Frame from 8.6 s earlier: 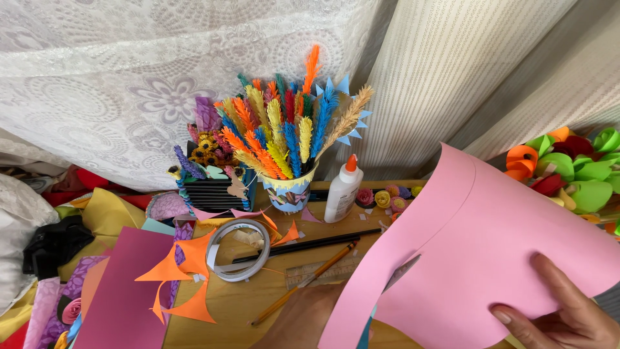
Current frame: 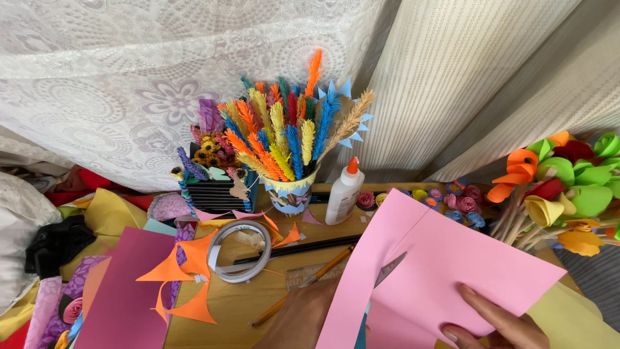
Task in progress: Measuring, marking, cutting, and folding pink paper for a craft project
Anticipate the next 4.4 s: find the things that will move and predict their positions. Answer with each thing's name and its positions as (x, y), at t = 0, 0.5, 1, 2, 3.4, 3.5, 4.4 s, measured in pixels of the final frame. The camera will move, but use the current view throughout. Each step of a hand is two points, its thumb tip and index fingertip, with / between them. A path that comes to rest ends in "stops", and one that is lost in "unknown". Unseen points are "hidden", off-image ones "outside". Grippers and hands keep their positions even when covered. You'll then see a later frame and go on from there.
pink paper sheet: (450, 271) (451, 273) (435, 276) (395, 284) (390, 294) (390, 294) (387, 308)
right hand: (450, 346)/(459, 289) (446, 333)/(463, 287) (610, 317)/(575, 236) (419, 264)/(400, 230) (417, 269)/(398, 241) (416, 268)/(397, 240) (407, 278)/(384, 251)

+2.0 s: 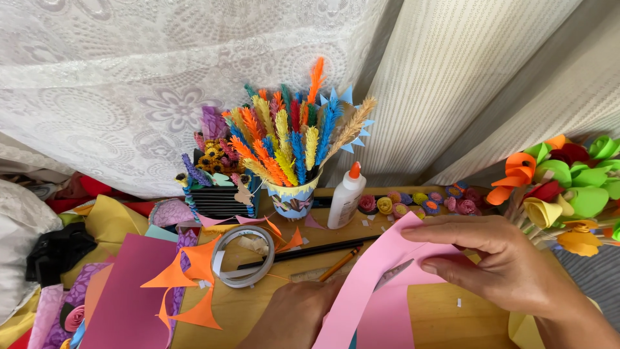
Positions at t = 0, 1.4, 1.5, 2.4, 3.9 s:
pink paper sheet: (402, 286) (398, 296) (398, 296) (394, 310) (399, 295)
teal-handled scissors: (384, 279) (386, 282) (386, 282) (389, 286) (343, 262)
left hand: (346, 323)/(359, 279) (350, 329)/(365, 272) (353, 331)/(368, 274) (355, 332)/(369, 278) (349, 314)/(363, 272)
right hand: (426, 265)/(407, 232) (425, 270)/(405, 243) (424, 269)/(405, 242) (415, 280)/(391, 253) (426, 258)/(413, 217)

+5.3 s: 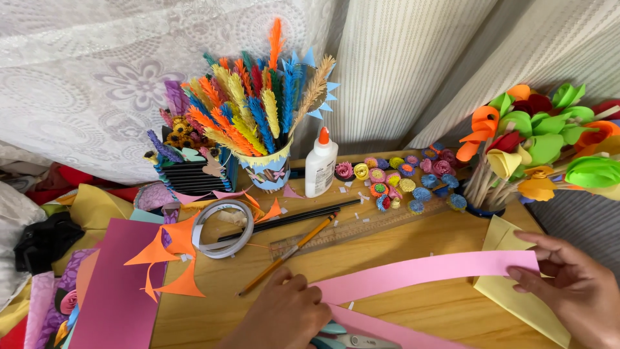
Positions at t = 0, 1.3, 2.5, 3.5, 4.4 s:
pink paper strip: (426, 269) (401, 253) (382, 268) (375, 247) (392, 264)
left hand: (308, 335)/(311, 320) (323, 251)/(334, 251) (322, 254)/(321, 257) (324, 251)/(328, 254) (322, 257)/(328, 257)
right hand: (513, 275)/(518, 238) (473, 242)/(465, 226) (408, 278)/(392, 246) (414, 267)/(396, 226) (427, 281)/(414, 255)

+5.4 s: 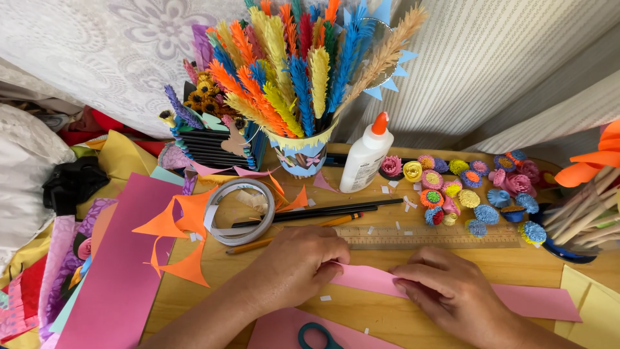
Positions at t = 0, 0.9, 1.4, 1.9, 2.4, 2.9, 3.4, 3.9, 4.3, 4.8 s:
pink paper strip: (397, 284) (389, 283) (390, 286) (386, 285) (390, 287) (389, 285) (388, 288) stops
left hand: (337, 266)/(338, 267) (335, 263)/(337, 253) (328, 260)/(329, 268) (336, 275)/(329, 280) (337, 276)/(326, 282) (336, 280)/(326, 287) (334, 278)/(326, 288) (327, 271)/(320, 275) (327, 274)/(319, 281) (328, 274)/(315, 281)
right hand: (400, 282)/(390, 274) (400, 285)/(392, 275) (408, 288)/(394, 279) (414, 292)/(392, 285) (421, 301)/(391, 286) (421, 301)/(390, 288) (423, 303)/(390, 290) stops

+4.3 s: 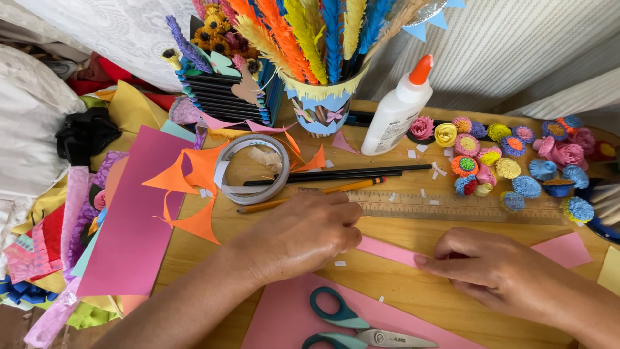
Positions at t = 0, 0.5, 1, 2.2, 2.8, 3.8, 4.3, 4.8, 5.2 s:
pink paper strip: (409, 257) (409, 260) (408, 262) (412, 248) (410, 251) (398, 244) stops
left hand: (345, 239)/(336, 246) (347, 239)/(332, 245) (342, 242)/(325, 256) (351, 227)/(358, 208) (353, 223)/(363, 230) (366, 231)/(348, 239) (367, 234)/(346, 243) (342, 228)/(368, 238) (359, 253)/(356, 246)
right hand: (446, 274)/(411, 260) (445, 276)/(409, 262) (446, 279)/(411, 265) (447, 263)/(417, 248) (428, 259)/(409, 244) (435, 265)/(403, 244) (430, 271)/(404, 246) stops

